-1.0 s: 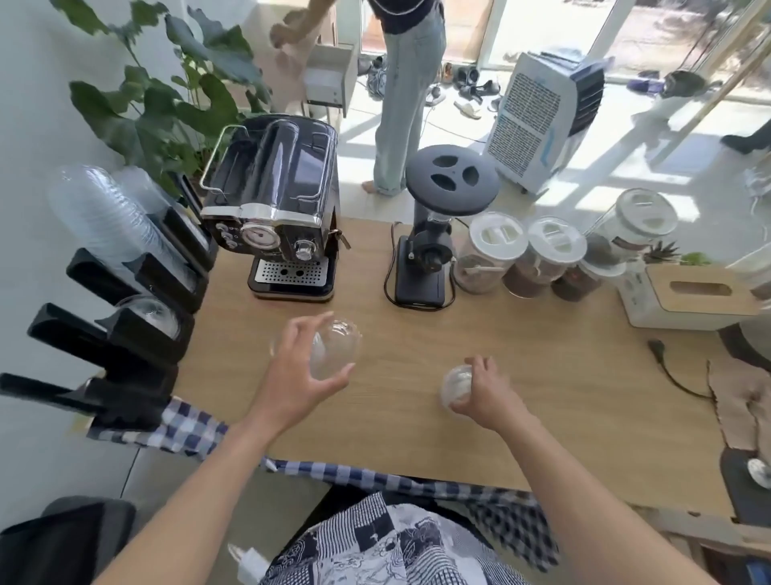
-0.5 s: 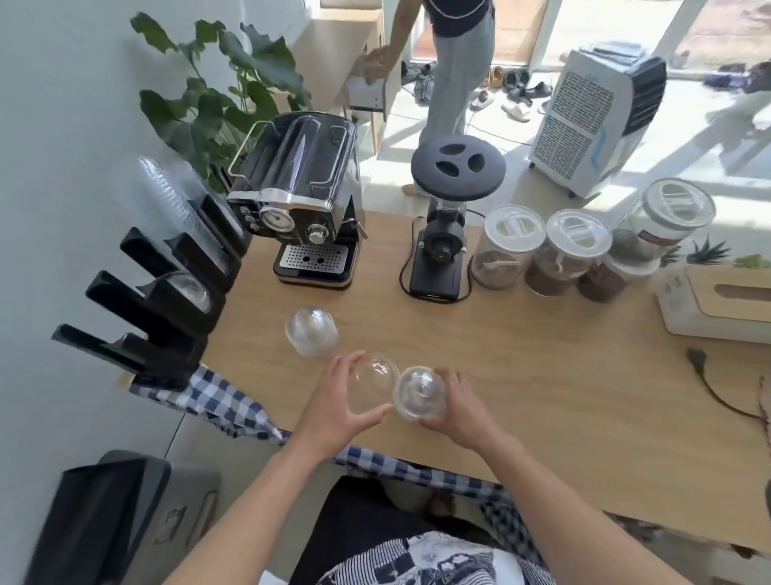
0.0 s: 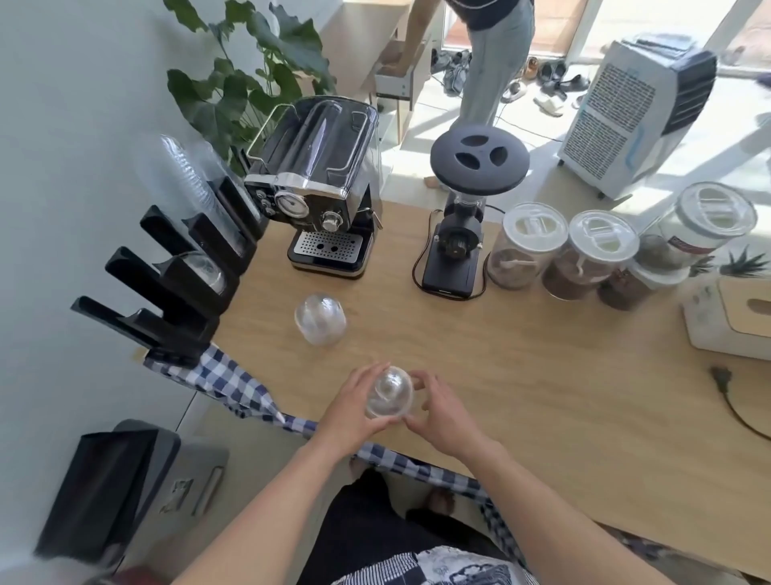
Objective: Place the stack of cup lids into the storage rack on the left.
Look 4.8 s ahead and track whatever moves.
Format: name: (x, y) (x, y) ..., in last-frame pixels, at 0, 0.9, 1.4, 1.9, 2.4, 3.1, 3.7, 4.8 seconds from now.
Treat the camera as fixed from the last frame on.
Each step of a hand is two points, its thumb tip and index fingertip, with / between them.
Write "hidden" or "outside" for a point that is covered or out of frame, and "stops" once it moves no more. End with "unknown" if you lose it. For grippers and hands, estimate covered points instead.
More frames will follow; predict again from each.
stack of clear dome lids: (392, 394) (367, 389) (310, 374) (290, 355) (287, 353) (244, 304) (118, 278) (170, 319)
left hand: (402, 419)/(391, 361) (378, 415)/(365, 359) (307, 396)/(301, 342) (288, 375)/(281, 323) (259, 326)/(259, 330) (205, 272)/(217, 287) (58, 238)/(74, 235) (140, 304)/(152, 318)
right hand: (397, 418)/(408, 376) (380, 406)/(370, 377) (327, 418)/(323, 394) (274, 331)/(295, 339) (269, 333)/(286, 353) (230, 280)/(260, 303) (76, 250)/(158, 276) (143, 305)/(180, 322)

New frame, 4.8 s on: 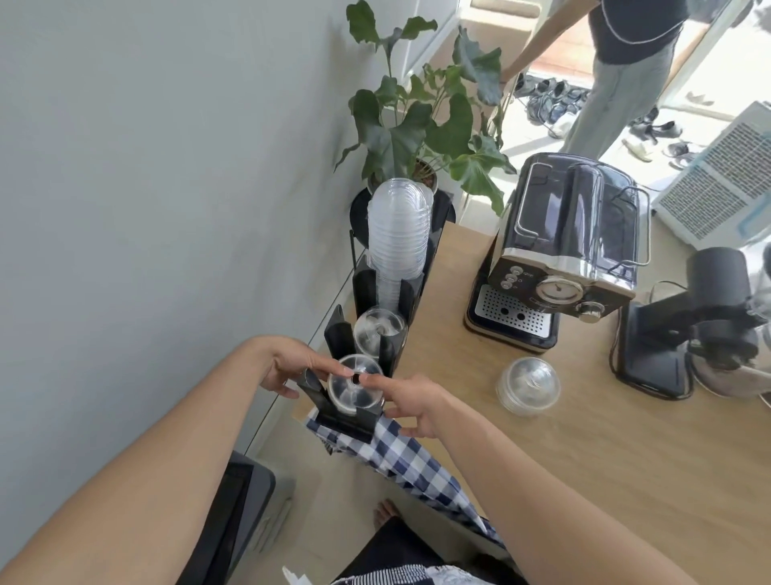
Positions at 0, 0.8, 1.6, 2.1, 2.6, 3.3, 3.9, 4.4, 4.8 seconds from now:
stack of clear dome lids: (529, 386) (529, 386) (529, 386) (529, 386) (524, 386) (510, 389) (522, 391) (511, 382) (406, 355)
left hand: (355, 378)/(342, 383) (340, 362)/(338, 378) (377, 294)/(383, 316) (533, 364)/(494, 370) (533, 365)/(520, 381) (524, 362)/(512, 383) (540, 364)/(521, 383) (548, 354)/(500, 355) (430, 318)/(411, 324)
right hand: (358, 379)/(377, 393) (391, 384)/(387, 390) (488, 354)/(473, 352) (559, 361)/(565, 363) (539, 367)/(527, 391) (532, 370)/(508, 393) (542, 369)/(534, 402) (545, 367)/(524, 380) (440, 334)/(428, 351)

